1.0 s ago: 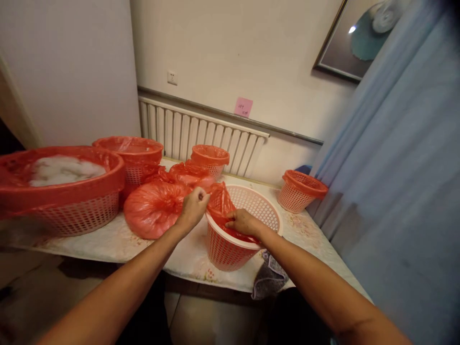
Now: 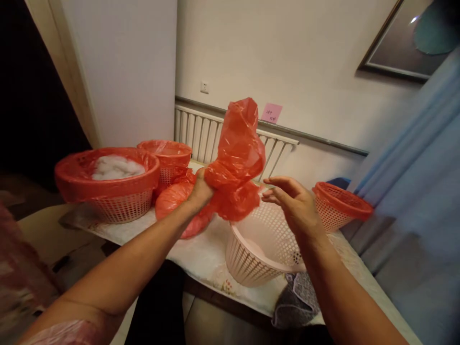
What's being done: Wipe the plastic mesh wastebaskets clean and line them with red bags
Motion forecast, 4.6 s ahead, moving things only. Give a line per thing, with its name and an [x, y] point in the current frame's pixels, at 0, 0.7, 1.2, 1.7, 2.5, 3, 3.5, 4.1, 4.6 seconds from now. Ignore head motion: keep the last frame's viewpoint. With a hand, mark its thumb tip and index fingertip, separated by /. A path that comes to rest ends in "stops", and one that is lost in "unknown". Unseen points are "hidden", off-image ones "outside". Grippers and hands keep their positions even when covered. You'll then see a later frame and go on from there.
pale pink mesh wastebasket: [264, 244] hidden hidden hidden [264, 235] [262, 234] [269, 233] [270, 235] [267, 229]
crumpled red plastic bag: [237, 163] hidden hidden [176, 175] [180, 175] stops
gray cleaning cloth: [296, 300] [296, 300] [296, 300] [296, 300] [296, 300] [296, 300] [296, 300] [331, 291] [311, 260]

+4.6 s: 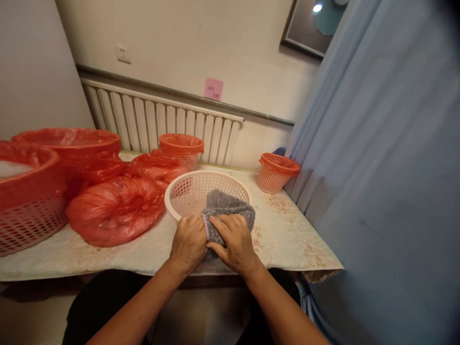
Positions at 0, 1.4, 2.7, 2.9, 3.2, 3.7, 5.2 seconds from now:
gray cleaning cloth: [228, 216] [217, 232] [224, 226] [232, 220] [217, 227] [214, 227] [238, 216]
left hand: [210, 230]/[209, 235] [199, 228]/[193, 228] [190, 210]/[188, 220] [184, 206]/[181, 216] [189, 207]/[187, 216] [192, 212]/[190, 221] [192, 221]/[181, 220]
right hand: [211, 242]/[210, 219] [201, 235]/[210, 226] [223, 229]/[223, 216] [235, 224]/[232, 212] [210, 227]/[215, 218] [208, 229]/[212, 218] [247, 204]/[243, 200]

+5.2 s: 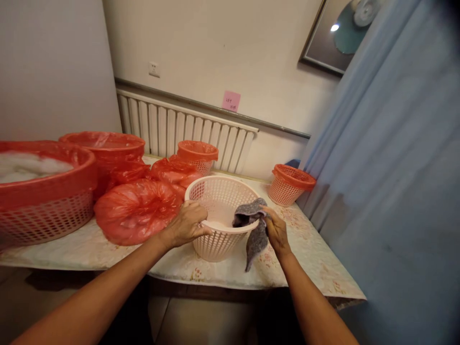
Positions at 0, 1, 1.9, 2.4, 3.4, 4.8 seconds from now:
pale pink mesh wastebasket: [223, 217] [254, 227] [247, 220] [250, 221] [241, 219] [246, 222]
gray cleaning cloth: [253, 226] [254, 214] [277, 220] [255, 215] [270, 221] [251, 217]
left hand: [211, 228]/[200, 226] [236, 220]/[237, 222] [239, 240]/[239, 236] [238, 248]/[239, 248] [239, 219]/[242, 222] [239, 248]/[242, 246]
right hand: [265, 215]/[260, 210] [252, 223]/[248, 213] [277, 212]/[278, 208] [244, 228]/[241, 216] [270, 217]/[269, 211] [241, 223]/[237, 213]

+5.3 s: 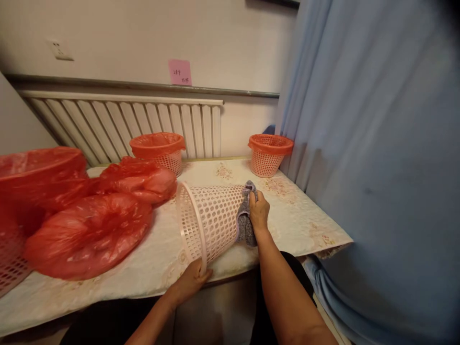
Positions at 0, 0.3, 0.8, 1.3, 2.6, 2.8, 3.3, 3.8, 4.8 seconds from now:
gray cleaning cloth: [247, 215] [246, 216] [216, 216] [246, 218] [228, 225] [224, 226] [209, 224] [239, 221] [243, 223]
left hand: [215, 270]/[221, 253] [211, 231]/[215, 220] [199, 220]/[211, 223] [211, 240]/[218, 232] [210, 251]/[214, 239] [194, 220]/[206, 216] [198, 223]/[207, 219] [205, 237]/[213, 229] [209, 271]/[216, 253]
right hand: [254, 192]/[250, 195] [252, 194]/[249, 195] [206, 219]/[199, 208] [252, 192]/[250, 194] [234, 201]/[231, 197] [229, 206]/[225, 198] [209, 231]/[200, 214] [242, 204]/[238, 193] [249, 202]/[245, 192]

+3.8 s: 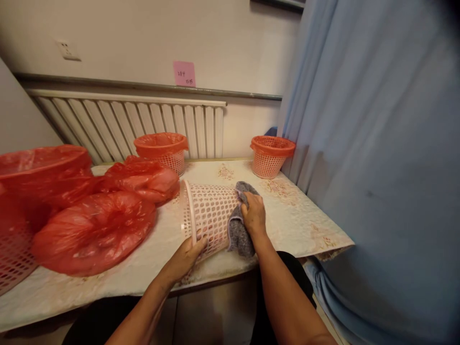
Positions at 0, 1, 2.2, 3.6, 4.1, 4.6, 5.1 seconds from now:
gray cleaning cloth: [242, 220] [245, 223] [250, 225] [246, 223] [214, 219] [248, 227] [210, 218]
left hand: [209, 236]/[217, 228] [212, 269]/[219, 251] [213, 244]/[220, 235] [213, 234]/[217, 220] [207, 216]/[216, 217] [215, 245]/[223, 236] [213, 252]/[218, 248]
right hand: [245, 204]/[241, 193] [251, 203]/[248, 193] [255, 203]/[252, 193] [251, 204]/[248, 194] [215, 231]/[206, 212] [255, 202]/[252, 195] [209, 236]/[197, 217]

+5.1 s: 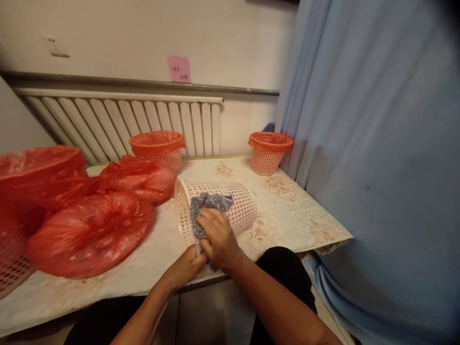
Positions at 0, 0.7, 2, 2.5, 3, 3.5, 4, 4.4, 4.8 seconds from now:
gray cleaning cloth: [208, 217] [248, 224] [237, 221] [227, 225] [246, 222] [213, 216] [247, 223] [212, 215] [227, 225]
left hand: [212, 250]/[218, 246] [220, 271]/[223, 249] [213, 247]/[220, 238] [216, 259]/[221, 252] [223, 258]/[224, 238] [204, 218]/[214, 217] [216, 239]/[222, 230] [219, 252]/[225, 241] [220, 264]/[227, 253]
right hand: [207, 234]/[195, 216] [252, 201]/[250, 193] [239, 207]/[236, 195] [229, 210]/[221, 197] [251, 200]/[249, 191] [217, 226]/[205, 211] [251, 200]/[249, 191] [216, 227]/[202, 211] [232, 207]/[224, 195]

